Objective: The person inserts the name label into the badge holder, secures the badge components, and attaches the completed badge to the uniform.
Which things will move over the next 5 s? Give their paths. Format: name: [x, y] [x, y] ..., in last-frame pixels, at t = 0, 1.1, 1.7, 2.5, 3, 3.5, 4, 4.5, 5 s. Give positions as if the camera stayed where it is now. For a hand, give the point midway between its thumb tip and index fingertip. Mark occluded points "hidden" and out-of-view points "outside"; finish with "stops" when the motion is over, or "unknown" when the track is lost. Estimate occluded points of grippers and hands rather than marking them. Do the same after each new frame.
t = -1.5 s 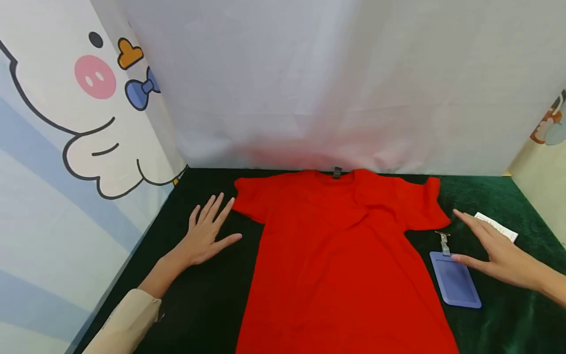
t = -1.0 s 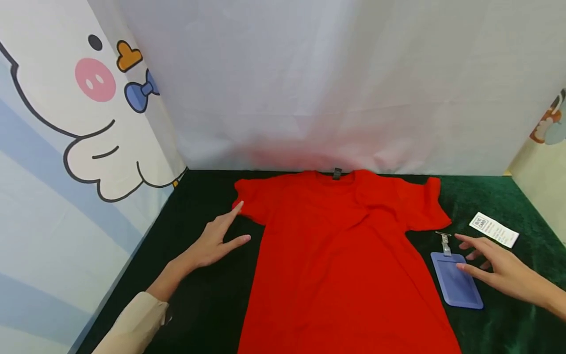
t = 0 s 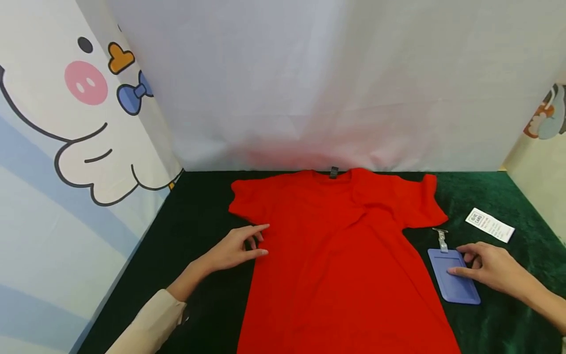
blue badge holder frame: [454, 276] [442, 250] [358, 234] [352, 241] [351, 237] [341, 224] [334, 220] [332, 207] [333, 199]
metal badge clip with clear strap: [441, 238] [417, 216] [327, 211] [319, 227] [320, 237] [324, 219] [330, 216] [335, 212] [335, 211]
left hand: [265, 236] [269, 236] [301, 213] [313, 224] [316, 234] [319, 218] [326, 217] [327, 217] [329, 212]
right hand: [441, 257] [424, 226] [343, 213] [335, 223] [339, 223] [340, 212] [332, 214] [330, 210] [327, 208]

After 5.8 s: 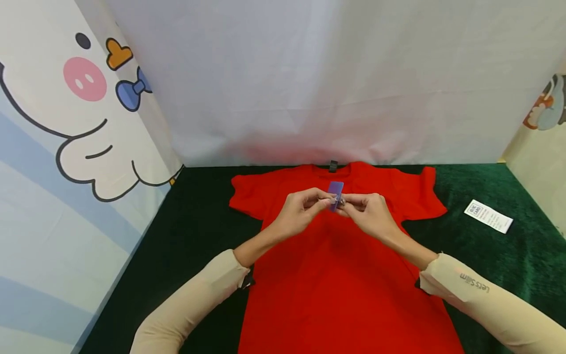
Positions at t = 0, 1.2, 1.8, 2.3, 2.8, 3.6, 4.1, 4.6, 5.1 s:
blue badge holder frame: [336, 194] [343, 199] [351, 200] [351, 202] [348, 203] [357, 201] [360, 204] [361, 205] [348, 217]
metal badge clip with clear strap: [337, 201] [328, 195] [328, 198] [324, 200] [321, 198] [287, 201] [283, 206] [277, 207] [277, 207]
left hand: [326, 200] [319, 191] [315, 194] [310, 194] [308, 192] [277, 195] [272, 200] [286, 192] [321, 207]
right hand: [332, 199] [333, 195] [336, 198] [336, 201] [335, 200] [345, 197] [349, 198] [348, 200] [335, 208]

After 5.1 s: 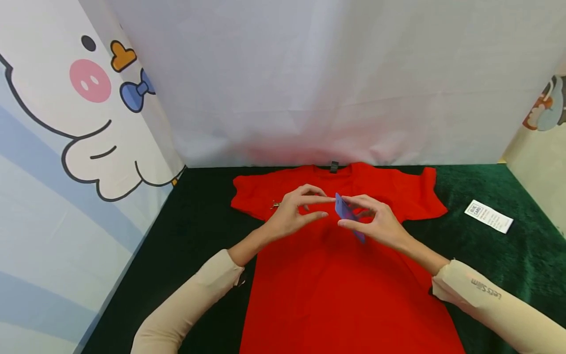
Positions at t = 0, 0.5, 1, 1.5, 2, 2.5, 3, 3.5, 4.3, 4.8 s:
blue badge holder frame: [349, 216] [349, 230] [337, 209] [337, 213] [339, 217] [339, 220] [346, 206] [346, 208] [338, 216] [340, 218]
blue badge holder back plate: hidden hidden [337, 209] [337, 213] [339, 217] [339, 220] [346, 206] [346, 208] [338, 216] [341, 218]
left hand: [323, 207] [324, 211] [311, 199] [309, 205] [311, 208] [313, 204] [318, 207] [319, 212] stops
right hand: [336, 208] [330, 216] [344, 206] [345, 209] [349, 213] [343, 215] [346, 204] [345, 206] [348, 212] [345, 215]

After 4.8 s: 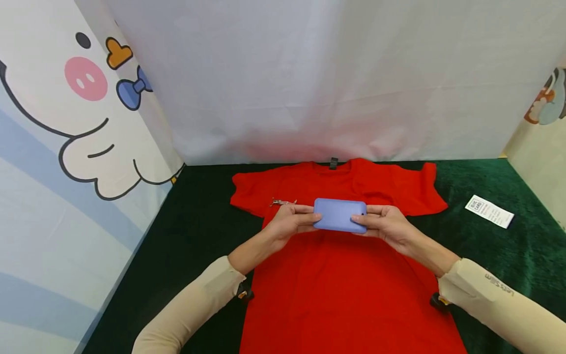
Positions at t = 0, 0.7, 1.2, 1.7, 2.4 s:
blue badge holder frame: [340, 215] [340, 218] [340, 220] [323, 206] [319, 200]
blue badge holder back plate: [341, 215] [343, 218] [347, 220] [371, 209] [375, 226]
left hand: [315, 211] [314, 213] [312, 215] [300, 204] [295, 200]
right hand: [345, 212] [347, 212] [354, 213] [373, 204] [375, 217]

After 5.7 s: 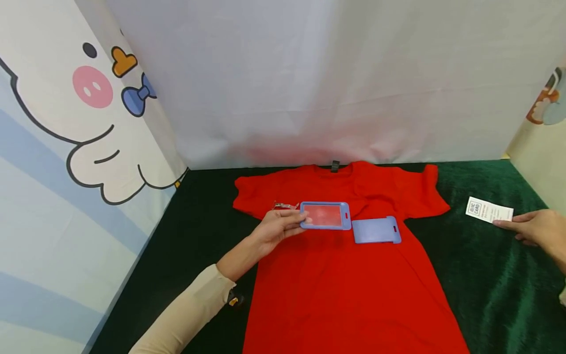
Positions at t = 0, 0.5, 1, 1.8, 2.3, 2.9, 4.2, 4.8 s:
blue badge holder frame: [325, 215] [325, 214] [330, 211] [341, 217] [342, 217] [345, 217] [329, 216] [330, 217]
white printed name label: hidden hidden [433, 198] [361, 217] [351, 217] [347, 217] [329, 216] [330, 217]
left hand: [300, 211] [301, 209] [306, 209] [315, 212] [317, 213] [317, 213] [304, 214] [304, 214]

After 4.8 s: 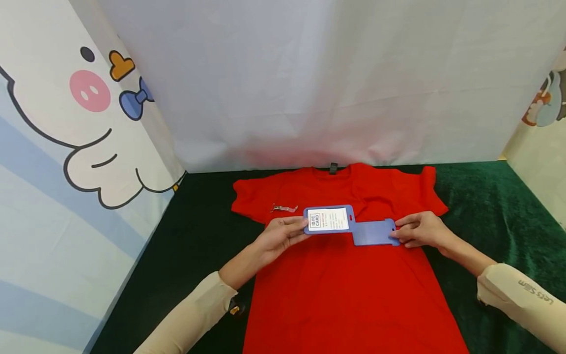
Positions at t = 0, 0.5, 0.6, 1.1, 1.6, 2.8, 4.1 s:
blue badge holder back plate: [376, 233] [374, 234] [374, 234] [376, 232] [386, 210] [360, 216] [363, 217]
right hand: [384, 226] [381, 231] [382, 231] [384, 226] [399, 209] [377, 213] [375, 213]

